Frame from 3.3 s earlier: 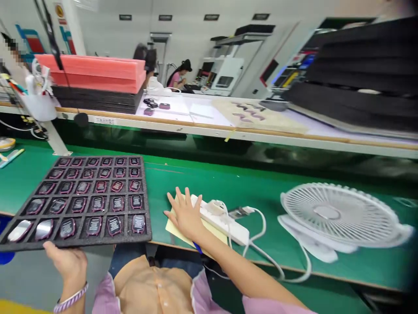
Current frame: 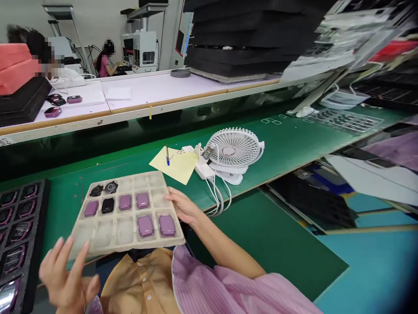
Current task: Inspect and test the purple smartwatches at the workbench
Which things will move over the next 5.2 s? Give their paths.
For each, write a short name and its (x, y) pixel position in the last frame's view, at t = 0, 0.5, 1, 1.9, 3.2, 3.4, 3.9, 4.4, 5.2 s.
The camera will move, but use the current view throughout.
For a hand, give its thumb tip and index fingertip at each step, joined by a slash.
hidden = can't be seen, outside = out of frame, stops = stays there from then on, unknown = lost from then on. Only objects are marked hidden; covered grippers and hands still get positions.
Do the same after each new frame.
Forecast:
beige compartment tray: (124, 214) (127, 209) (134, 210) (134, 210) (134, 210) (134, 210) (130, 209) (121, 195) (123, 205)
white charging cable: (213, 195) (218, 185) (193, 195) (148, 214) (142, 187) (147, 177) (142, 190) stops
purple smartwatch: (91, 208) (95, 209) (99, 212) (99, 212) (99, 212) (99, 212) (99, 211) (99, 176) (105, 180)
purple smartwatch: (125, 202) (127, 200) (131, 204) (131, 204) (131, 204) (131, 204) (130, 203) (118, 189) (121, 198)
purple smartwatch: (142, 201) (142, 196) (146, 200) (146, 200) (146, 200) (146, 200) (145, 200) (129, 197) (126, 209)
purple smartwatch: (146, 226) (149, 217) (152, 222) (152, 222) (152, 222) (152, 222) (153, 221) (119, 214) (116, 225)
purple smartwatch: (167, 225) (165, 212) (169, 217) (169, 217) (169, 217) (169, 217) (168, 222) (125, 227) (127, 241)
black square smartwatch: (108, 205) (111, 205) (114, 207) (114, 207) (114, 207) (114, 207) (115, 207) (108, 182) (113, 188)
left hand: (95, 260)/(89, 235) (127, 239)/(124, 228) (148, 265)/(140, 235) (100, 214)/(105, 214) (98, 209)/(97, 210) (123, 209)/(124, 208) (155, 225)/(143, 221) (114, 220)/(112, 213) (113, 233)/(114, 223)
right hand: (163, 196)/(167, 195) (193, 178)/(194, 170) unknown

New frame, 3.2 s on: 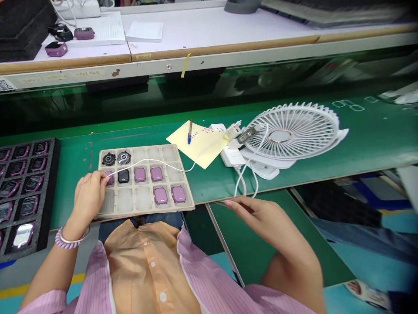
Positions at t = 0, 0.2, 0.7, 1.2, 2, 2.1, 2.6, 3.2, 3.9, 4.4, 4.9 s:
beige compartment tray: (144, 180) (144, 180) (139, 180) (132, 164) (136, 175) stops
white charging cable: (155, 160) (164, 149) (155, 163) stops
purple smartwatch: (108, 178) (108, 178) (108, 177) (110, 142) (117, 147) stops
purple smartwatch: (140, 174) (140, 174) (140, 174) (129, 158) (132, 167) stops
purple smartwatch: (157, 174) (157, 174) (156, 174) (140, 169) (136, 180) stops
purple smartwatch: (161, 195) (161, 195) (161, 195) (127, 182) (124, 192) (124, 192) (116, 190) (118, 189) (103, 176) (103, 178) (103, 180)
purple smartwatch: (178, 194) (178, 194) (177, 198) (132, 196) (133, 209) (132, 209) (131, 211) (134, 210) (127, 176) (127, 170) (131, 160)
black square smartwatch: (123, 176) (123, 176) (124, 175) (119, 149) (125, 156) stops
left hand: (107, 175)/(106, 176) (133, 179)/(133, 178) (163, 199)/(151, 194) (122, 188)/(121, 181) (120, 199)/(121, 190) (120, 198)/(122, 190) (114, 195)/(117, 186) (114, 195)/(112, 189) (98, 180)/(109, 177) stops
right hand: (220, 198)/(218, 201) (197, 197)/(185, 198) (177, 202)/(172, 197) (136, 200)/(132, 197) (134, 213)/(131, 203) (136, 212)/(132, 203) (137, 209)/(130, 205) (140, 211)/(134, 205) (133, 186)/(123, 177) (133, 172)/(124, 171) (134, 162)/(127, 163)

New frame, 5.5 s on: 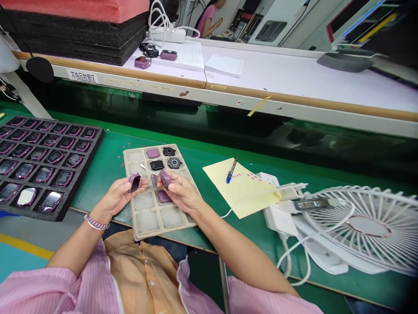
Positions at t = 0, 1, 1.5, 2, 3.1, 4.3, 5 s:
purple smartwatch: (160, 179) (160, 179) (160, 179) (160, 179) (162, 178) (156, 154) (157, 159)
purple smartwatch: (164, 196) (164, 196) (164, 196) hidden (168, 190) (187, 168) (174, 176)
purple smartwatch: (135, 182) (136, 185) (139, 185) (138, 185) hidden (143, 185) (143, 185)
purple smartwatch: (165, 179) (159, 184) (160, 184) (148, 221) stops
left hand: (133, 183)/(142, 179) (135, 185)/(143, 180) (137, 186)/(144, 181) (139, 191)/(137, 183) (159, 181)/(155, 176) (158, 152)/(153, 155) (159, 159)/(157, 160)
right hand: (167, 186)/(159, 178) (161, 194)/(157, 181) (161, 193)/(155, 181) (149, 228)/(143, 216) (166, 197)/(164, 187) (190, 174)/(181, 166) (174, 182)/(168, 172)

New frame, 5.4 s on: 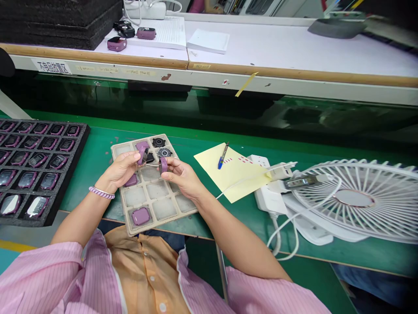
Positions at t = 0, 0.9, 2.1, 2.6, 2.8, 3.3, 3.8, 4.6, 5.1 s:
purple smartwatch: (142, 155) (143, 157) (147, 159) (149, 174) stops
purple smartwatch: (163, 167) (158, 171) (154, 179) (165, 174) (157, 187) stops
black square smartwatch: (150, 158) (150, 158) (150, 158) (150, 158) (150, 158) (150, 158) (145, 158) (147, 151) (185, 149)
left hand: (145, 154)/(146, 157) (145, 157)/(142, 161) (150, 164)/(147, 160) (149, 180)/(149, 172) (150, 178)/(149, 171) (141, 152)/(141, 145) (142, 150)/(140, 146) (143, 150)/(140, 147) (143, 155)/(140, 150)
right hand: (159, 174)/(159, 162) (153, 179)/(154, 167) (153, 183)/(151, 175) (165, 180)/(163, 171) (157, 192)/(152, 184) (157, 188)/(151, 177) (152, 161)/(145, 157) (147, 158)/(149, 153) (185, 153)/(183, 147)

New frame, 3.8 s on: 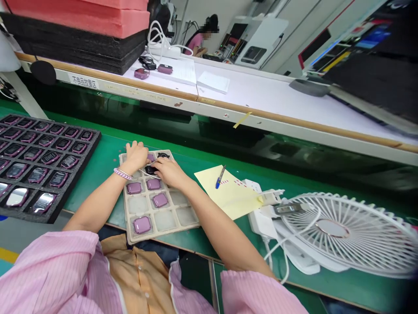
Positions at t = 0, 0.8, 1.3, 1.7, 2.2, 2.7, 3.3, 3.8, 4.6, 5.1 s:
purple smartwatch: (150, 158) (147, 157) (150, 159) (153, 147) (160, 146) (164, 148) (167, 153) stops
black square smartwatch: (150, 169) (154, 163) (192, 166) (195, 163) (193, 163) (182, 170) stops
left hand: (148, 161)/(146, 157) (149, 161)/(147, 158) (148, 166)/(146, 160) (153, 153)/(151, 145) (161, 144)/(155, 148) (161, 146)/(157, 149) (164, 150)/(160, 154) stops
right hand: (157, 173)/(151, 168) (154, 169)/(155, 165) (191, 169)/(188, 164) (195, 164)/(192, 163) (189, 168)/(188, 164) (176, 175)/(179, 169) stops

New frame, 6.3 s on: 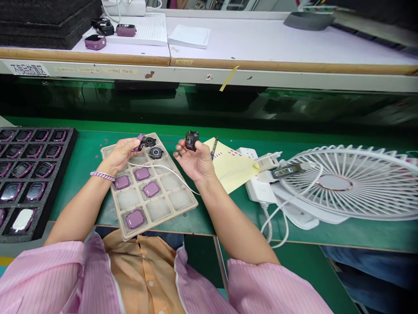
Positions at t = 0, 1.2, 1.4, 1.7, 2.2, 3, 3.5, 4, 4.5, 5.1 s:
purple smartwatch: (140, 143) (144, 147) (143, 147) (145, 141) (136, 139) (136, 139) (128, 135) (133, 135) (139, 156) (139, 157)
purple smartwatch: (151, 188) (151, 188) (151, 188) (151, 188) (151, 188) (151, 188) (149, 191) (152, 191) (173, 157) (149, 189)
black square smartwatch: (191, 140) (181, 148) (181, 149) (182, 147) (181, 148) (184, 153) (181, 159) stops
left hand: (142, 140)/(142, 144) (146, 153)/(143, 145) (145, 154)/(143, 145) (149, 144)/(143, 145) (136, 131)/(137, 139) (135, 132)/(136, 141) (126, 125)/(127, 137) (135, 133)/(134, 140) (138, 161)/(138, 154) (140, 178)/(138, 171)
right hand: (192, 142)/(185, 142) (179, 142)/(180, 141) (176, 146)/(179, 143) (179, 153)/(178, 140) (177, 152)/(177, 141) (176, 154)/(178, 142) (152, 189)/(148, 185) (155, 196)/(148, 189) (180, 152)/(168, 151) (152, 193)/(143, 187)

